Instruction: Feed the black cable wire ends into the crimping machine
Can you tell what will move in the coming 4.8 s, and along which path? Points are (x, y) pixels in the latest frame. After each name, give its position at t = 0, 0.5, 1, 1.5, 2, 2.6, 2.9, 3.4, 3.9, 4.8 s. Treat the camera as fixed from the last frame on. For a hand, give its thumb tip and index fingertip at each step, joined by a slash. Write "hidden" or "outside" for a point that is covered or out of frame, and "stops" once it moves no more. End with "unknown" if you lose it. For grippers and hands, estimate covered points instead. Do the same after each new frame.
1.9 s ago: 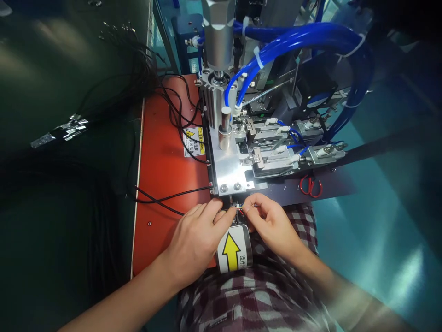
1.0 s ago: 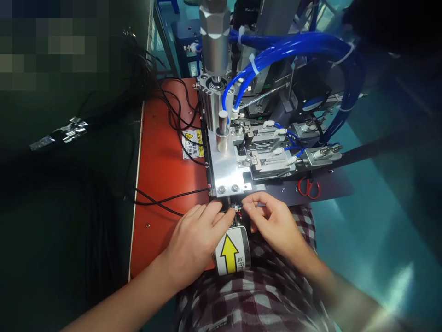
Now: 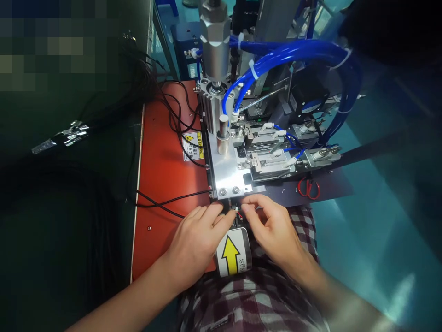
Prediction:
black cable with stripped wire ends: (157, 205) (156, 207) (162, 204) (165, 202) (166, 202) (167, 203) (167, 206) (162, 212) (153, 201) (153, 201)
left hand: (224, 222)/(232, 214) (224, 222)/(232, 215) (220, 222)/(232, 213) (218, 221)/(231, 211) (224, 222)/(231, 212) (219, 225)/(232, 213) (219, 222)/(235, 211) (208, 226)/(221, 215) (180, 242)/(201, 218) (114, 323)/outside
right hand: (245, 205)/(242, 208) (245, 208)/(244, 215) (246, 210)/(246, 217) (243, 210)/(245, 218) (241, 204)/(242, 214) (244, 200)/(243, 214) (242, 202)/(244, 213) (255, 206)/(251, 215) (264, 220)/(268, 232) (295, 261)/(292, 267)

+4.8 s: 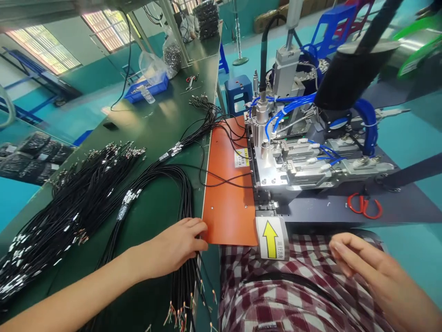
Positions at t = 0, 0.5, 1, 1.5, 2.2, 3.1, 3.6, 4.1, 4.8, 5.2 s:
black cable with stripped wire ends: hidden hidden hidden (204, 220) (208, 208) (221, 187) hidden hidden (233, 185) (224, 193)
looped bundle of black cables: (176, 170) (176, 170) (172, 172) (184, 166) (184, 161) (190, 162) stops
small bundle of labeled black cables: (172, 151) (172, 151) (172, 151) (172, 151) (172, 151) (171, 151) (180, 152) (183, 149) stops
left hand: (197, 246)/(204, 255) (199, 263)/(198, 266) (189, 216)/(186, 199) (205, 215)/(209, 198) (204, 198)/(202, 199) (170, 152)/(167, 148) (176, 158)/(172, 155) (200, 177)/(201, 177) (283, 225)/(287, 216) (267, 220)/(269, 224)
right hand: (330, 244)/(331, 257) (269, 260)/(275, 276) (226, 252)/(230, 260) (198, 226)/(204, 224) (206, 211)/(210, 221) (241, 215)/(234, 223) unknown

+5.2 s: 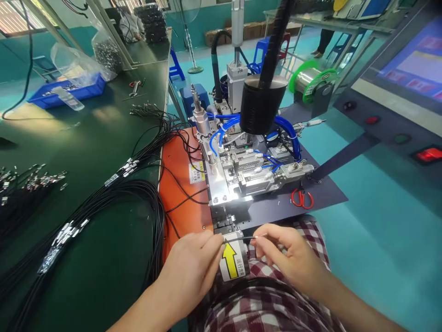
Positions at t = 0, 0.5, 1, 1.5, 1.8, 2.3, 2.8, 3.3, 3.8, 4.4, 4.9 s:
black cable with stripped wire ends: (173, 226) (173, 242) (172, 239) (172, 238) (173, 239) (174, 237) (173, 239) (172, 239) (173, 241) (172, 244) (172, 249)
left hand: (223, 247)/(227, 248) (235, 232)/(238, 228) (231, 232)/(237, 227) (232, 232)/(238, 230) (233, 234)/(238, 230) (240, 242)/(237, 238) (235, 237)/(232, 242) (232, 232)/(229, 238) (233, 232)/(230, 239) (229, 230)/(230, 230) (222, 226)/(229, 224)
right hand: (254, 239)/(257, 256) (247, 226)/(245, 234) (237, 231)/(239, 237) (235, 238)/(238, 241) (238, 232)/(241, 239) (237, 234)/(243, 244) (235, 231)/(239, 239) (231, 237)/(232, 241) (233, 230)/(234, 236) (237, 221)/(242, 230) (235, 213)/(241, 222)

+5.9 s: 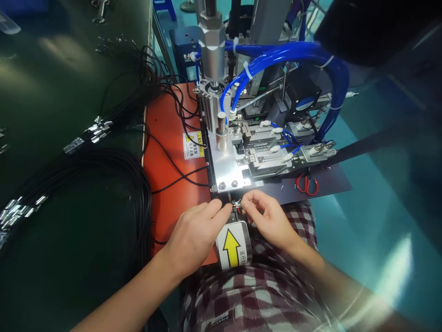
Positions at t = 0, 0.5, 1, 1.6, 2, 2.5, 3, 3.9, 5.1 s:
right hand: (242, 200)/(245, 209) (243, 202)/(245, 209) (245, 202)/(245, 210) (243, 201)/(245, 209) (244, 202)/(245, 210) (239, 201)/(243, 210) (240, 200)/(243, 208) (241, 199)/(241, 204) (241, 211)/(242, 217)

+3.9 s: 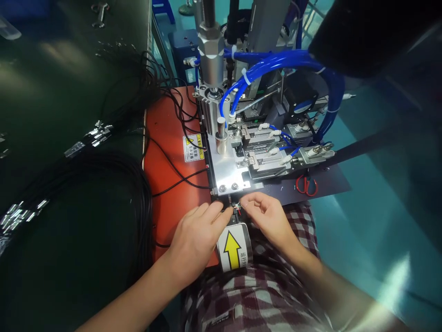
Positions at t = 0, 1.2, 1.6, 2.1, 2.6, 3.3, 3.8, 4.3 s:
left hand: (224, 219)/(231, 211) (225, 218)/(232, 210) (222, 217)/(231, 209) (223, 217)/(231, 210) (220, 225)/(234, 212) (202, 254)/(202, 225) (225, 226)/(237, 212) (207, 245)/(210, 220)
right hand: (242, 201)/(242, 206) (242, 213)/(243, 219) (243, 204)/(246, 213) (241, 202)/(246, 213) (241, 201)/(244, 212) (241, 206)/(245, 213) stops

